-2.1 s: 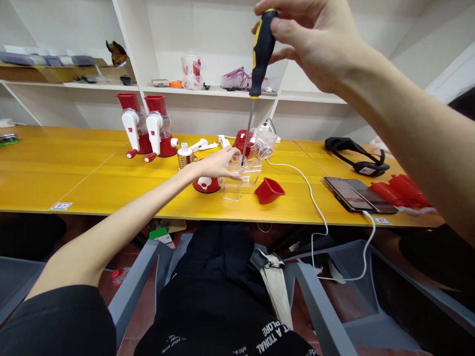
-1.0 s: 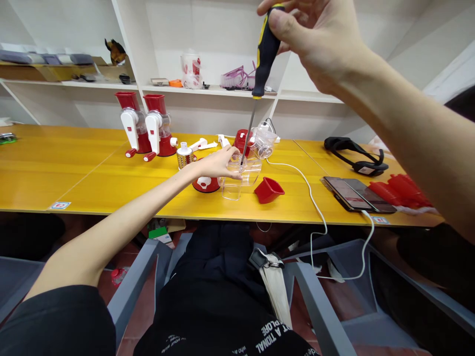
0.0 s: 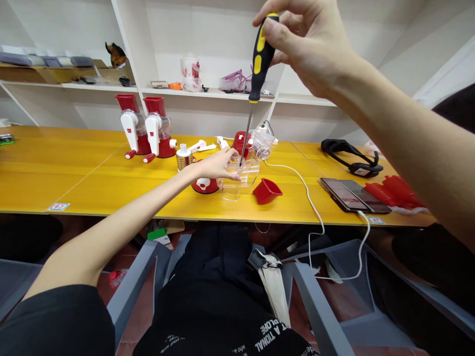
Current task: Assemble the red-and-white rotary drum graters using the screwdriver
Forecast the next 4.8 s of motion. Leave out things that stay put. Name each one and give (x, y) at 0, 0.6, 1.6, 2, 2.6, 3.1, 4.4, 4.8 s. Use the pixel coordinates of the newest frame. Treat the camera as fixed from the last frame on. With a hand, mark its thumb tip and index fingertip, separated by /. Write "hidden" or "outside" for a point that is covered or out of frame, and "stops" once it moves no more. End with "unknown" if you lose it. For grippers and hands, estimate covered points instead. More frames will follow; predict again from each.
right hand: (261, 30)/(257, 28) (273, 22)/(257, 23) (270, 31)/(256, 21) (272, 40)/(254, 23) (266, 29)/(259, 23) (265, 38)/(261, 24) (271, 38)/(259, 21) (269, 28)/(255, 29)

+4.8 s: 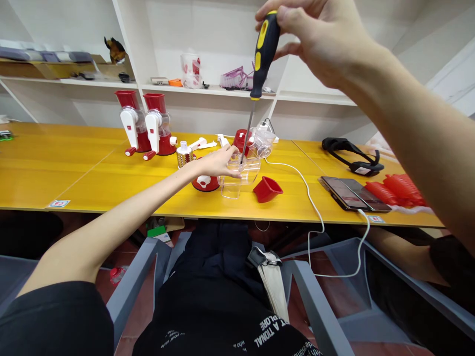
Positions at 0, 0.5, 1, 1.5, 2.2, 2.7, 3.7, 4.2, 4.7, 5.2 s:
black and yellow screwdriver: (258, 86) (259, 85) (259, 86) (259, 85) (256, 85) (255, 86) (255, 85) (247, 84) (363, 85) (328, 210)
clear plastic grater housing: (240, 176) (240, 176) (240, 176) (240, 176) (240, 176) (239, 176) (240, 176) (240, 176) (238, 167) (238, 164)
left hand: (241, 178)/(239, 157) (242, 178)/(239, 158) (241, 178)/(238, 157) (241, 177)/(239, 157) (240, 177)/(239, 156) (241, 177)/(239, 157) (241, 177)/(239, 157) (241, 177)/(239, 158) (247, 168)/(237, 146) (271, 206)/(257, 179)
right hand: (272, 21)/(257, 21) (274, 15)/(253, 23) (272, 20)/(257, 21) (272, 22)/(258, 20) (255, 27)/(257, 21) (263, 32)/(255, 27) (258, 28)/(261, 20) (247, 38)/(247, 35) outside/(462, 42) (367, 219)/(357, 222)

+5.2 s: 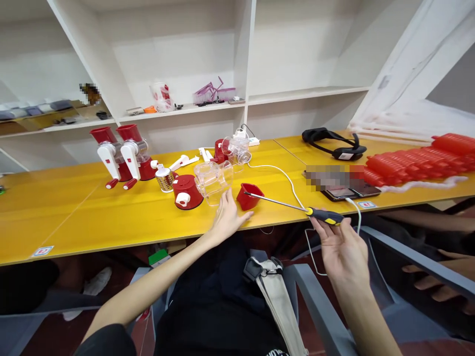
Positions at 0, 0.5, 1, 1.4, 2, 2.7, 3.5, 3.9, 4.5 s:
black and yellow screwdriver: (306, 211) (353, 209) (310, 217) (303, 217) (309, 212) (326, 209) (300, 220) (286, 223) (278, 230)
red plastic pusher cup: (249, 197) (258, 191) (259, 191) (262, 193) (260, 191) (258, 192) stops
left hand: (254, 215)/(237, 190) (256, 205)/(256, 185) (261, 200)/(258, 182) (262, 201)/(260, 183) (259, 203)/(257, 185) (261, 204)/(255, 179) (225, 203)/(235, 203) (216, 221)/(218, 222) (207, 228)/(208, 228)
right hand: (343, 215)/(336, 220) (453, 241)/(455, 228) (341, 247)/(368, 232) (320, 238)/(344, 225) (345, 233)/(367, 221) (376, 226)/(391, 227) (351, 225)/(348, 219) (327, 222)/(323, 218) (318, 227)/(314, 222)

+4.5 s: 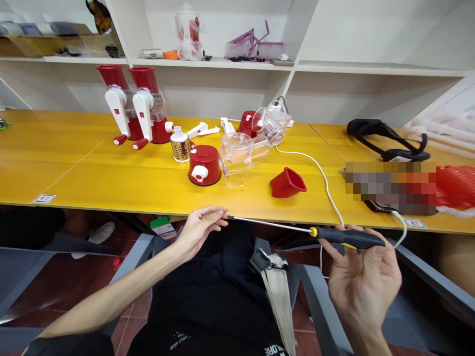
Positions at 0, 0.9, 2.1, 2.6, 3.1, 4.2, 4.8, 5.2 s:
black and yellow screwdriver: (312, 231) (307, 232) hidden (329, 199) (375, 76) (276, 26) (247, 28) (252, 36)
left hand: (227, 212)/(225, 211) (227, 213)/(224, 224) (213, 201)/(212, 216) (238, 135)/(233, 157) (240, 167)/(222, 137) (240, 167)/(222, 133) (252, 160)/(242, 121) (253, 159)/(240, 132)

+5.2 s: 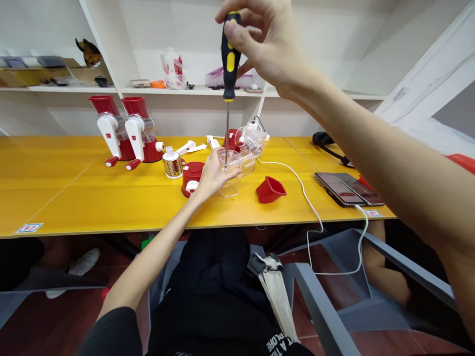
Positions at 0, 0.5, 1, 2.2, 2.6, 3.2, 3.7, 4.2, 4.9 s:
right hand: (228, 34)/(217, 22) (225, 22)/(218, 24) (231, 21)/(223, 23) (244, 29)/(217, 25) (231, 27)/(219, 30) (231, 29)/(219, 27) (226, 37)/(219, 24) (230, 29)/(222, 29) (234, 31)/(218, 16)

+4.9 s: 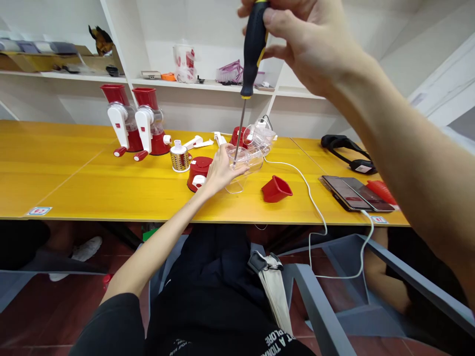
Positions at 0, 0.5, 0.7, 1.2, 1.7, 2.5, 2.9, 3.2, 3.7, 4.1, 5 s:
black and yellow screwdriver: (248, 83) (247, 82) (250, 81) (297, 50) (332, 198) (362, 217) (347, 213) (355, 213) (361, 212) (322, 218) (278, 222)
left hand: (247, 169)/(233, 148) (246, 169)/(234, 148) (247, 169)/(234, 149) (248, 168)/(234, 146) (276, 211)/(269, 183) (279, 200)/(281, 179) (279, 201)/(282, 180) (279, 199)/(274, 172) (278, 201)/(274, 177) (249, 201)/(244, 192) (214, 213)/(210, 220)
right hand: (258, 20)/(243, 4) (248, 24)/(246, 13) (251, 28)/(252, 13) outside (381, 208)/(376, 211) (379, 229)/(422, 225) (367, 222)/(394, 223) (401, 222)/(415, 229) (414, 227)/(419, 235) (370, 226)/(372, 224) (314, 216)/(305, 217)

